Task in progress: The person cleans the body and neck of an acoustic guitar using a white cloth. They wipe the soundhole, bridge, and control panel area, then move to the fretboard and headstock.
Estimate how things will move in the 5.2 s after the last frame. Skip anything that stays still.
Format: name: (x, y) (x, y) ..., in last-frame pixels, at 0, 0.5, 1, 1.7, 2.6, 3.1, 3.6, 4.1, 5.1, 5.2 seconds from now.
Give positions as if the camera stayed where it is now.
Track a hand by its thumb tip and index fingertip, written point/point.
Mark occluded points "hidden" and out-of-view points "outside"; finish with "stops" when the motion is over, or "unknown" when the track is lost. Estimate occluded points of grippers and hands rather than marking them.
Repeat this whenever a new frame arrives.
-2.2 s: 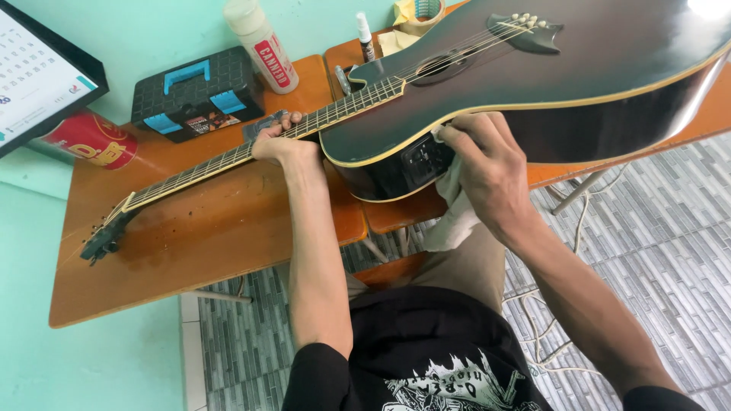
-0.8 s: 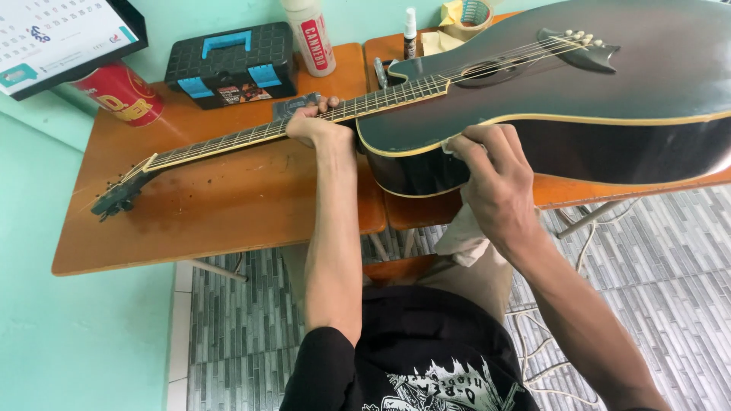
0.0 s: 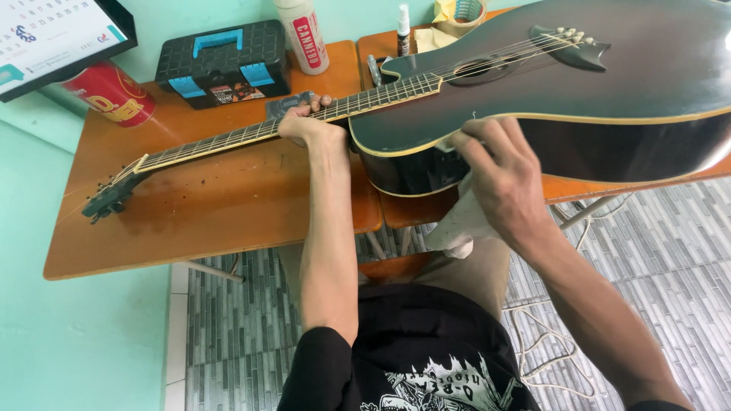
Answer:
white cloth: (460, 221) (459, 227) (411, 238) (397, 241) (445, 223) (443, 235) (438, 230) (431, 225) (663, 152) (600, 149)
right hand: (471, 137)/(449, 146) (464, 140)/(447, 146) (404, 183)/(395, 184) (412, 189)/(390, 149) (457, 179)/(458, 161) (462, 191)/(456, 176) (460, 189)/(454, 175) (439, 179)/(429, 170) (640, 147)/(640, 171) (592, 151)/(575, 168)

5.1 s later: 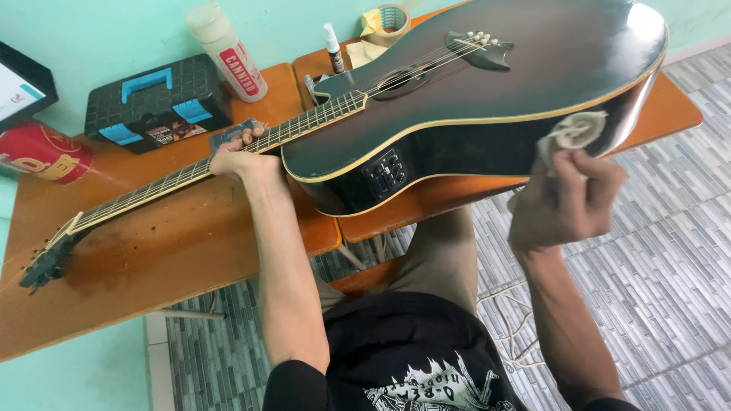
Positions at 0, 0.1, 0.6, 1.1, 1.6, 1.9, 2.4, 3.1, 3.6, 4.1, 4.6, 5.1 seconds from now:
white cloth: (568, 137) (513, 142) (415, 194) (414, 134) (613, 67) (506, 107) (415, 198) (499, 151) (408, 202) (411, 202) (403, 182) (404, 184)
right hand: (548, 135)/(552, 157) (507, 146)/(496, 163) (426, 162)/(429, 159) (440, 179)/(419, 159) (606, 154)/(599, 108) (474, 178)/(468, 140) (420, 171)/(419, 158) (498, 153)/(489, 170) (409, 186)/(407, 182) (423, 182)/(417, 180) (411, 156)/(400, 152) (417, 155)/(411, 146)

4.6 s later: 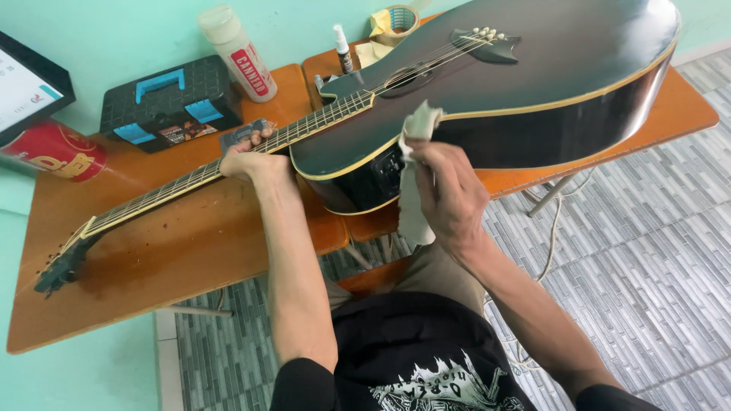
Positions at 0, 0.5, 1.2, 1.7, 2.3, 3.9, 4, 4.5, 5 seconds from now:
white cloth: (413, 183) (414, 184) (412, 191) (467, 177) (519, 196) (509, 187) (476, 200) (563, 120) (471, 204)
right hand: (421, 157)/(411, 152) (427, 156)/(422, 146) (419, 155)/(412, 151) (497, 128)/(483, 126) (580, 118)/(668, 72) (461, 185)/(456, 151) (436, 192)/(423, 158) (549, 176)/(549, 128) (428, 196)/(411, 163)

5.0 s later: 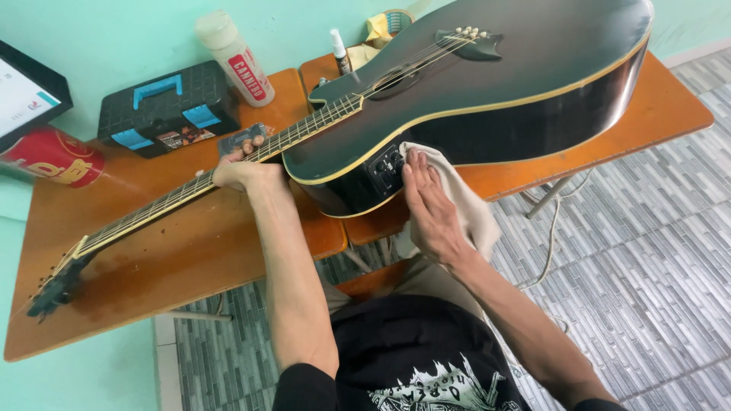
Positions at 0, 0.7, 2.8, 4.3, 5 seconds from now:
white cloth: (466, 205) (553, 201) (405, 184) (588, 121) (457, 166)
right hand: (423, 198)/(406, 164) (652, 108)/(687, 81) (464, 241)/(507, 195) (493, 187)/(511, 157) (441, 179)/(452, 149)

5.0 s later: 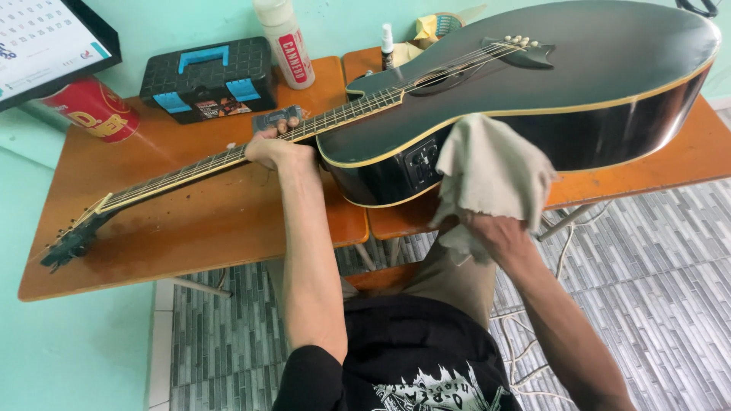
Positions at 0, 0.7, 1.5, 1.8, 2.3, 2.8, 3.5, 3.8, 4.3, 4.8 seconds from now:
white cloth: (491, 174) (555, 162) (458, 216) (448, 222) (458, 215) (460, 215) (463, 182) (464, 207) (431, 199) (478, 195)
right hand: (474, 185)/(488, 156) (523, 176)/(556, 159) (448, 241)/(453, 217) (452, 243)/(459, 219) (454, 239)/(460, 215) (446, 236)/(448, 216) (441, 216)/(442, 200) (445, 236)/(451, 217) (431, 218)/(422, 210) (470, 221)/(465, 204)

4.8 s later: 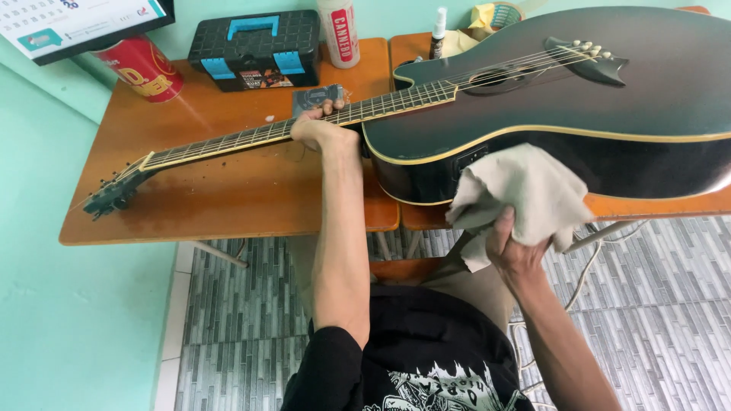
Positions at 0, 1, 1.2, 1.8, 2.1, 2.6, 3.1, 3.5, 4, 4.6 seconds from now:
dark red acoustic guitar: (498, 103) (486, 127) (484, 140) (484, 148) (487, 144) (488, 144) (485, 145) (487, 136) (504, 125) (494, 106)
white cloth: (520, 194) (409, 200) (404, 217) (378, 305) (395, 175) (581, 197) (475, 191) (432, 182) (442, 158) (440, 172)
left hand: (320, 115)/(314, 119) (321, 123)/(316, 126) (320, 129)/(315, 128) (321, 139)/(317, 136) (324, 140)/(319, 136) (324, 133)/(322, 130) (324, 129)/(321, 124) (331, 122)/(325, 107) (464, 235)/(464, 182) (414, 196)/(394, 160)
right hand: (507, 220)/(505, 202) (402, 215)/(409, 191) (405, 222)/(415, 198) (391, 262)/(407, 245) (380, 192)/(393, 185) (611, 191)/(612, 208) (453, 205)/(457, 190) (437, 194)/(455, 191) (469, 177)/(498, 126) (601, 182)/(658, 148)

